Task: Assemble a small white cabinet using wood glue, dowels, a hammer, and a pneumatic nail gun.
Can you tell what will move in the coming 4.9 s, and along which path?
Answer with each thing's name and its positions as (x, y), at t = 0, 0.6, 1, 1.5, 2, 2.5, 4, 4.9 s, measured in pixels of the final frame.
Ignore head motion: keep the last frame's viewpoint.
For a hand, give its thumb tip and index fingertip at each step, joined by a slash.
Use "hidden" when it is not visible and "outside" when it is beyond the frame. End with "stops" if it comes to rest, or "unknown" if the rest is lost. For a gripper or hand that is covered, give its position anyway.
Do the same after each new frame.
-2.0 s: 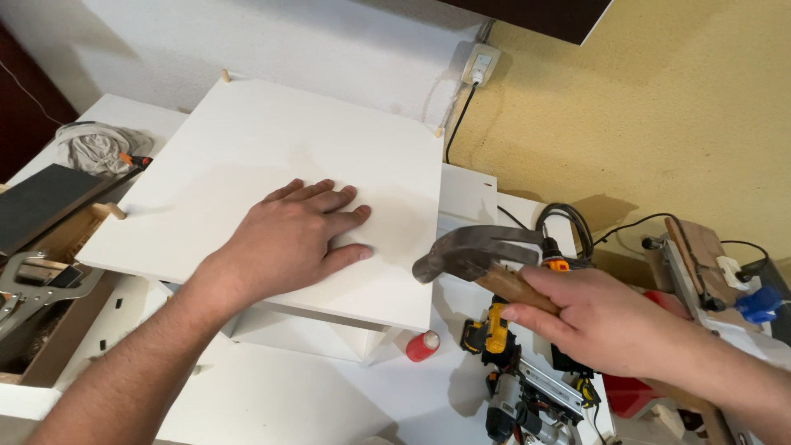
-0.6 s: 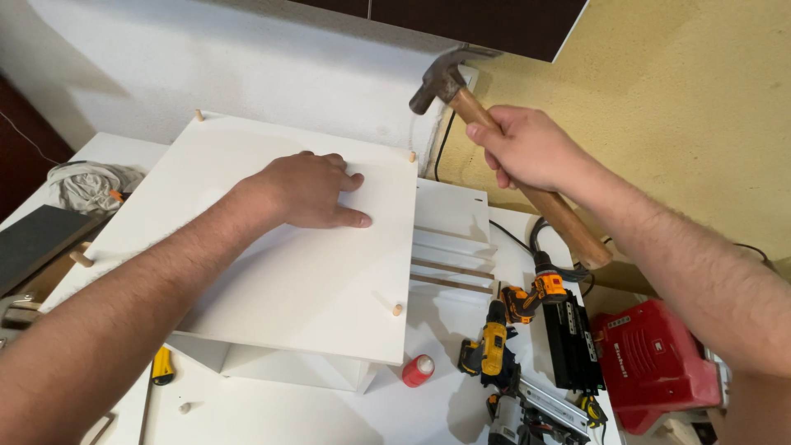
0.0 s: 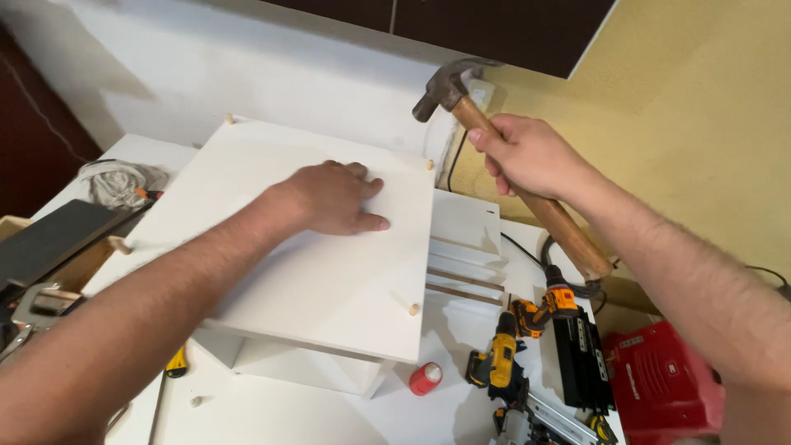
claw hammer with wooden handle: (501, 155) (299, 115) (271, 95) (277, 114) (198, 157) (173, 178) (227, 113) (321, 79)
left hand: (384, 219)/(376, 186) (323, 232)/(308, 190) (318, 236)/(306, 193) (318, 236)/(305, 193) (326, 231)/(310, 186) (331, 231)/(317, 194) (325, 229)/(310, 191) (328, 231)/(309, 185)
right hand: (479, 133)/(479, 152) (269, 98)/(284, 114) (248, 75)/(264, 94) (251, 94)/(268, 112) (210, 154)/(240, 175) (204, 176)/(234, 197) (220, 94)/(253, 124) (307, 47)/(322, 73)

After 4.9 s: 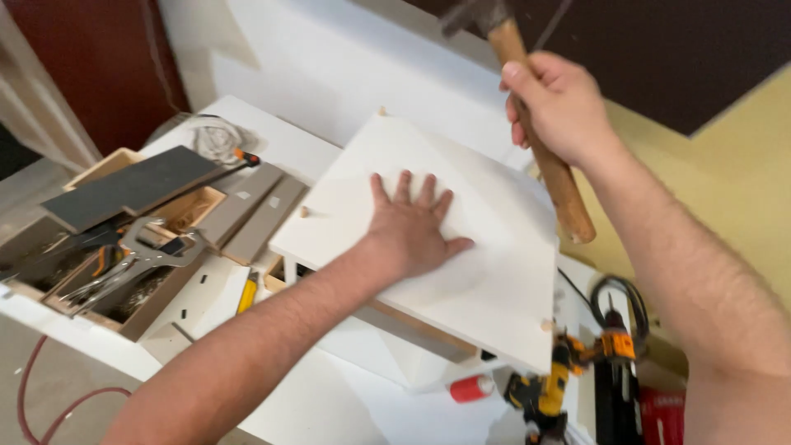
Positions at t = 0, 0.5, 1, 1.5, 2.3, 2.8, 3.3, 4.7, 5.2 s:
claw hammer with wooden handle: (529, 105) outside outside outside stops
white panel with four corner dowels: (426, 235) (426, 235) (426, 235) (427, 221) (361, 202) outside outside (321, 429) (321, 429)
red glue bottle: (471, 389) (471, 389) (471, 389) (471, 389) (471, 389) (471, 389) (471, 389) (543, 405) outside
left hand: (474, 238)/(449, 190) (467, 257)/(444, 203) (313, 157)/(296, 157) (341, 168)/(334, 172) (118, 185)/(140, 83) outside (267, 428)/(252, 408) (268, 413)/(254, 381) (254, 418)/(247, 387)
right hand: (508, 71)/(510, 96) outside outside (550, 360)/(526, 352) (583, 326)/(580, 295) outside outside (515, 416)/(550, 423) outside

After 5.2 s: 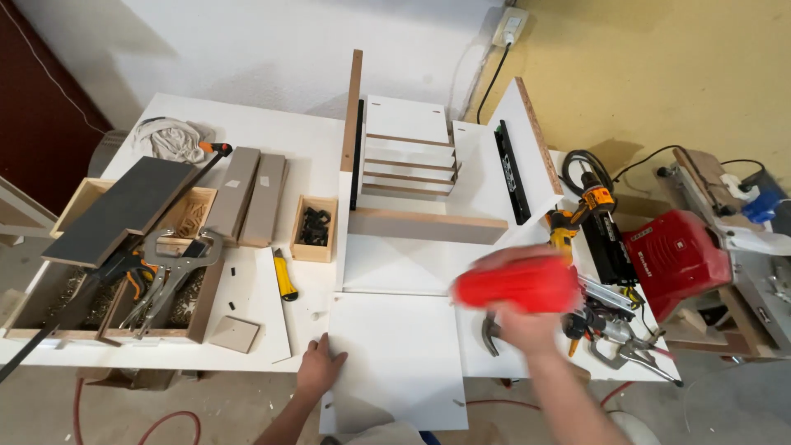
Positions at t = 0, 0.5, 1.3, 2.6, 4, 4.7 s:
red glue bottle: (517, 284) (426, 260) (392, 76) (376, 76) (379, 41) (383, 18)
left hand: (345, 353)/(326, 335) (343, 350)/(328, 331) (373, 175)/(336, 133) (362, 169)/(342, 131) stops
right hand: (550, 281)/(564, 261) (420, 293)/(442, 251) (375, 76)/(380, 45) (355, 80)/(366, 58) (360, 24)/(373, 22) outside

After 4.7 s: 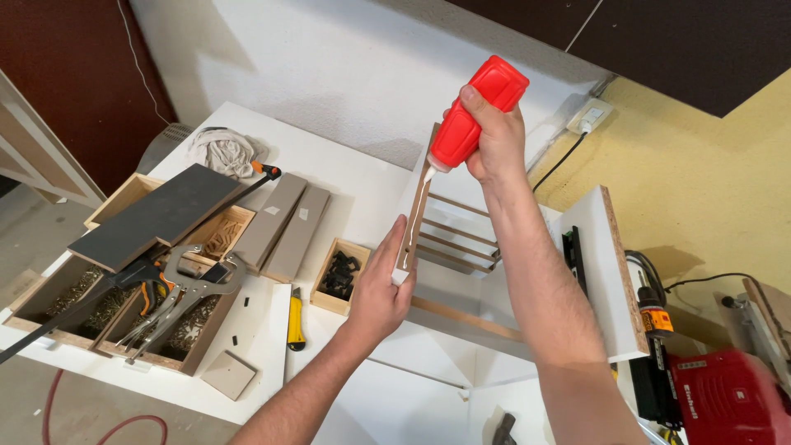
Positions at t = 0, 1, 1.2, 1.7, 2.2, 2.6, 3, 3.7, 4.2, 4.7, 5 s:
red glue bottle: (477, 114) (483, 82) (483, 76) (485, 67) (536, 130) (489, 207) (484, 196) (525, 168) outside (762, 316) (760, 309)
left hand: (413, 265)/(404, 221) (413, 263)/(402, 221) (412, 264)/(402, 222) (411, 263)/(401, 222) (408, 267)/(399, 225) (408, 265)/(398, 223) (409, 264)/(399, 223) (409, 266)/(399, 223) (406, 267)/(396, 230) (403, 266)/(390, 226) (402, 267)/(388, 226)
right hand: (464, 89)/(479, 90) (473, 56)/(489, 61) (474, 51)/(490, 55) (476, 41)/(491, 47) (543, 102)/(539, 104) (482, 187)/(490, 177) (467, 176)/(489, 164) (526, 148)/(545, 141) outside (766, 294)/(770, 298) (763, 286)/(768, 292)

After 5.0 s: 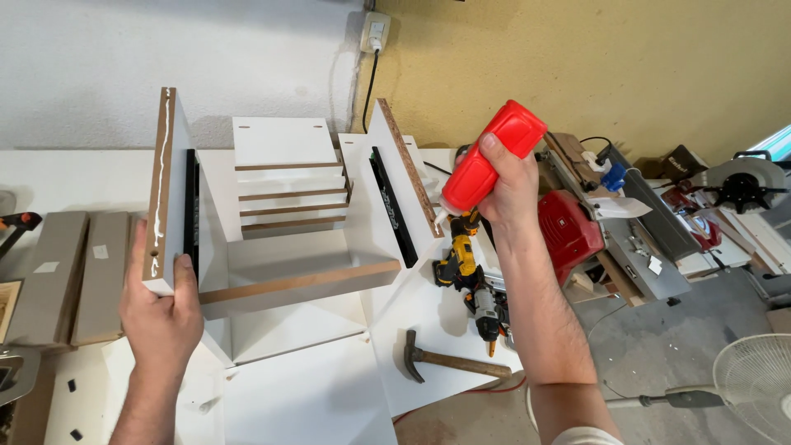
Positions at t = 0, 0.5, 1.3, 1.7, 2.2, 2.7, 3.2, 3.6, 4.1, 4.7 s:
red glue bottle: (493, 158) (484, 143) (461, 107) (448, 87) (435, 63) (427, 48) (422, 38) (424, 35) (424, 43) (440, 37)
right hand: (485, 138)/(496, 142) (477, 122)/(486, 125) (455, 83)/(468, 89) (443, 61)/(454, 66) (428, 39)/(440, 44) (419, 22)/(432, 26) (413, 11)/(426, 14) (415, 9)/(427, 12) (416, 16)/(428, 19) (434, 12)/(449, 12)

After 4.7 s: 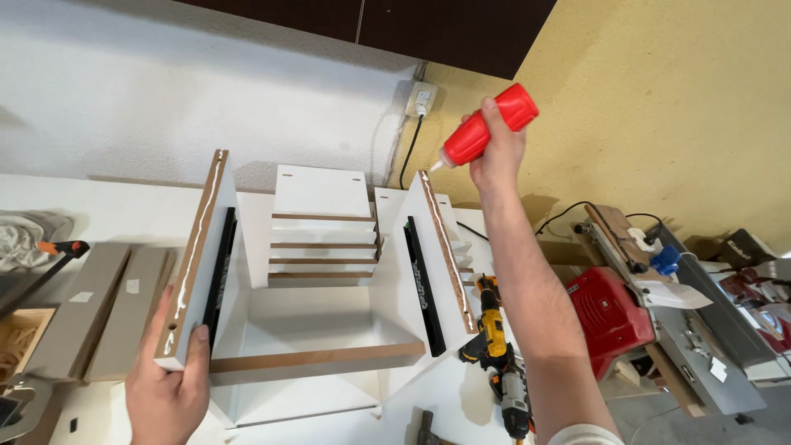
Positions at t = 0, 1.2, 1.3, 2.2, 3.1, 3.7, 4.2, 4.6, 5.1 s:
red glue bottle: (488, 126) (254, 231) (253, 231) (241, 237) (272, 109) (269, 102) (264, 100) (255, 98) (214, 77)
left hand: (201, 334)/(167, 295) (213, 340)/(174, 291) (213, 339)/(173, 291) (213, 339)/(174, 290) (215, 336)/(183, 287) (208, 336)/(175, 291) stops
right hand: (485, 104)/(499, 102) (238, 212)/(259, 196) (239, 212)/(260, 197) (216, 224)/(247, 199) (256, 73)/(289, 79) (253, 69)/(280, 76) (244, 68)/(273, 74) (229, 68)/(263, 68) (167, 73)/(218, 40)

